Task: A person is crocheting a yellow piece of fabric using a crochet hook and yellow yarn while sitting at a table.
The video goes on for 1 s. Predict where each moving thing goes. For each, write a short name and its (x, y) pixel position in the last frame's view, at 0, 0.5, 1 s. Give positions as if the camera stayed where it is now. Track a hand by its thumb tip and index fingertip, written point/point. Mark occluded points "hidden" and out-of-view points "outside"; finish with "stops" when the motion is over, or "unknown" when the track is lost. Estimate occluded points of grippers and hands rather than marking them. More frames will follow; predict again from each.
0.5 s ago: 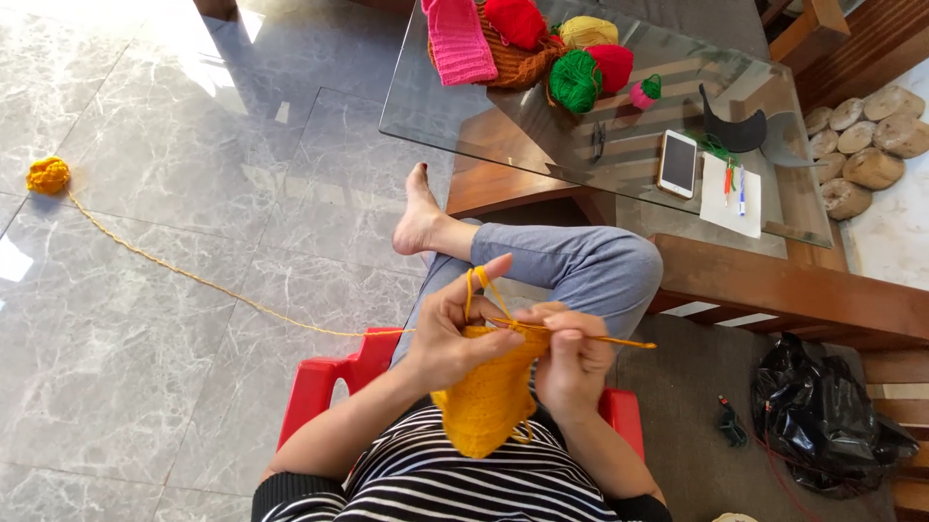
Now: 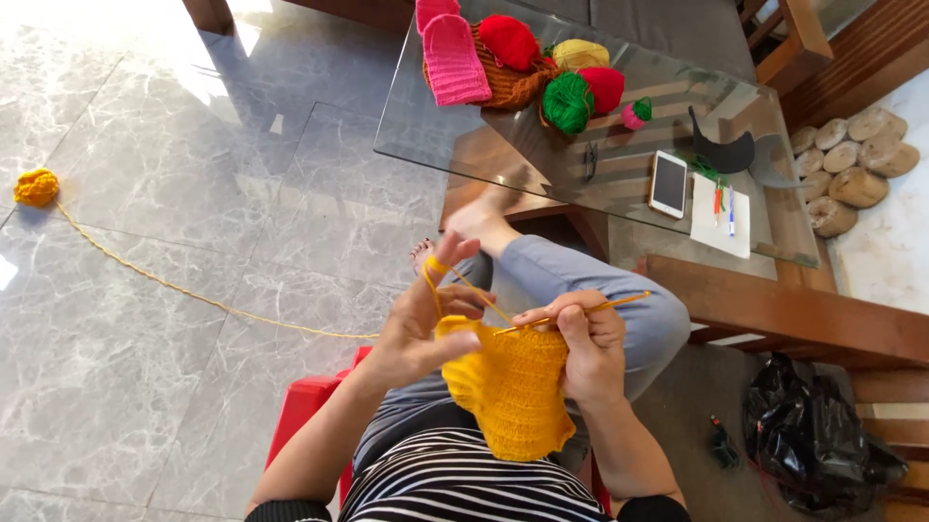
yellow crocheted fabric: (511, 389) (521, 303) (530, 246)
orange crochet hook: (573, 313) (577, 289) (594, 167)
yellow yarn strand: (247, 313) (260, 287) (300, 276)
left hand: (485, 348)/(460, 231) (481, 236)/(474, 237) (342, 196)/(350, 189)
right hand: (567, 305)/(552, 315) (536, 280)/(528, 273) (568, 161)/(556, 160)

